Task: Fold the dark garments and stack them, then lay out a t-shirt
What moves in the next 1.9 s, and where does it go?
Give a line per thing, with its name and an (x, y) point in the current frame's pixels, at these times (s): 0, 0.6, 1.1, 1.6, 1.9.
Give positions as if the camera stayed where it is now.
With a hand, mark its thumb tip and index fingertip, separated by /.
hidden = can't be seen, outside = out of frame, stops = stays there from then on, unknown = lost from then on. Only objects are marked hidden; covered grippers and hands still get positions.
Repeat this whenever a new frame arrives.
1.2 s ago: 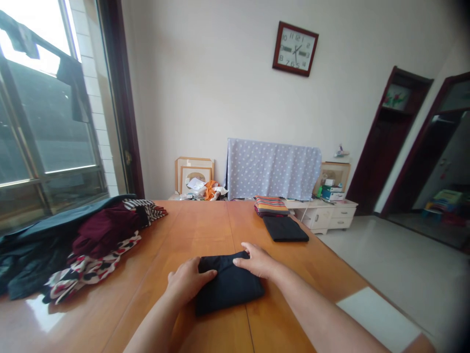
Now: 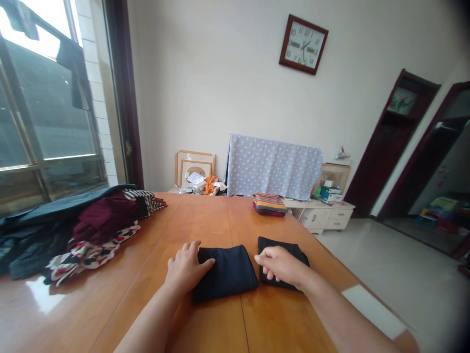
left hand: (211, 257)/(201, 244) (232, 276)/(231, 254) (232, 279)/(230, 256) (230, 279)/(228, 255) (229, 276)/(226, 252)
right hand: (256, 258)/(263, 269) (235, 256)/(247, 261) (232, 262)/(243, 264) (231, 259)/(233, 259) (236, 261)/(237, 254)

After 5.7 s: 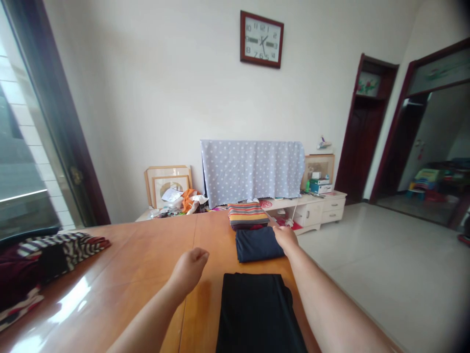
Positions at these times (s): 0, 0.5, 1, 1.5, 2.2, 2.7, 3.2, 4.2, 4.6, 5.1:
left hand: (210, 256)/(210, 261) (242, 246)/(240, 249) (236, 237)/(235, 244) (239, 230)/(238, 236) (255, 242)/(253, 233) (255, 243)/(252, 234) (256, 243)/(252, 233) (223, 250)/(226, 256) (221, 281)/(223, 285) (233, 306)/(222, 303)
right hand: (273, 228)/(272, 229) (272, 228)/(273, 236) (273, 227)/(272, 231) (274, 226)/(273, 231) (267, 231)/(265, 230) (288, 223)/(284, 230) (267, 233)/(265, 232) (279, 225)/(278, 226) (281, 230)/(281, 233) (280, 273)/(289, 286)

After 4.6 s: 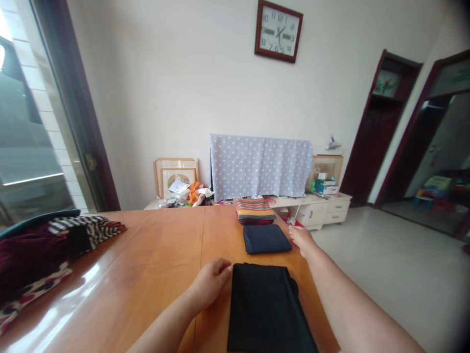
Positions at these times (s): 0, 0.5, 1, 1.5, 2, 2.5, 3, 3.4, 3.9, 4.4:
black folded garment: (267, 307) (265, 303) (245, 325) (229, 344) (220, 350) outside outside outside outside outside
left hand: (232, 267)/(234, 271) (244, 289)/(233, 286) (213, 329)/(207, 305) outside outside outside outside outside outside outside
right hand: (288, 225)/(287, 228) (287, 264)/(295, 276) (274, 316)/(276, 304) outside outside outside outside outside outside (217, 350)/(220, 350)

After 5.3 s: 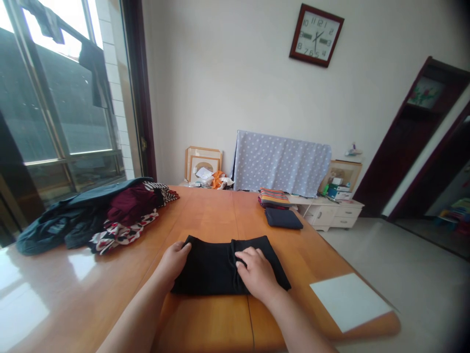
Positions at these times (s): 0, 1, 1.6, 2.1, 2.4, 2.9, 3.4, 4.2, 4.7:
black folded garment: (228, 266) (264, 266) (262, 265) (264, 264) (264, 263) (259, 265) stops
left hand: (195, 244)/(192, 250) (265, 237)/(264, 240) (250, 240)/(249, 239) (267, 273)/(264, 255) (267, 274)/(262, 255) (260, 261)/(257, 246) (262, 263)/(254, 246) (256, 273)/(250, 254) (236, 258)/(233, 257)
right hand: (241, 263)/(235, 259) (291, 242)/(277, 247) (276, 258)/(278, 240) (279, 257)/(280, 237) (281, 253)/(284, 236) (263, 254)/(260, 241) (263, 256)/(262, 242) (261, 271)/(261, 253) (288, 257)/(285, 262)

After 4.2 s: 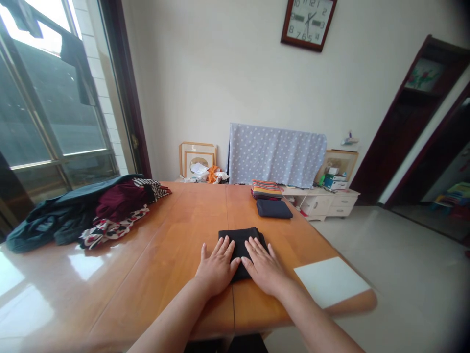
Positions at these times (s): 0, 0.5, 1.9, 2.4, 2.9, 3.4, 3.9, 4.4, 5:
black folded garment: (242, 252) (242, 252) (247, 253) (250, 254) (249, 257) (247, 261) stops
left hand: (239, 259)/(235, 243) (219, 247)/(218, 246) (233, 236)/(227, 243) (234, 245)/(234, 234) (229, 233)/(232, 232) (229, 242)/(227, 238) (231, 276)/(233, 273) stops
right hand: (244, 258)/(246, 241) (271, 244)/(270, 248) (263, 250)/(264, 251) (272, 260)/(266, 243) (273, 258)/(269, 246) (268, 252)/(267, 247) (254, 287)/(250, 291) (238, 287)/(232, 283) (233, 284)/(236, 289)

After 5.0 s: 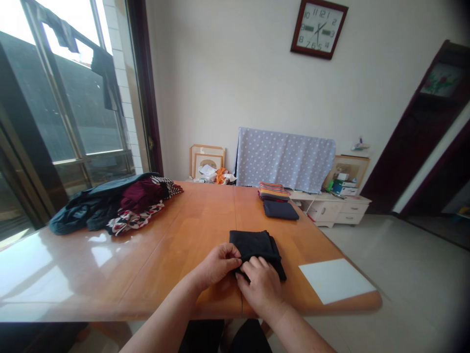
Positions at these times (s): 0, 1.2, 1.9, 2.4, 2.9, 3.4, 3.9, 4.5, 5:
black folded garment: (256, 253) (256, 253) (257, 254) (257, 255) (253, 254) (255, 254) (256, 255) (270, 231) (283, 203)
left hand: (243, 264)/(240, 261) (239, 267)/(243, 269) (238, 271)/(246, 272) (241, 247)/(246, 247) (253, 256)/(249, 240) (238, 244)/(233, 241) (241, 250)/(232, 251) (256, 220)/(249, 213) (272, 201)/(272, 194)
right hand: (242, 273)/(244, 277) (252, 278)/(246, 280) (282, 263)/(285, 251) (284, 249)/(278, 243) (258, 249)/(260, 237) (273, 246)/(274, 244) (272, 252)/(277, 256) (286, 227)/(289, 232) (295, 201)/(296, 204)

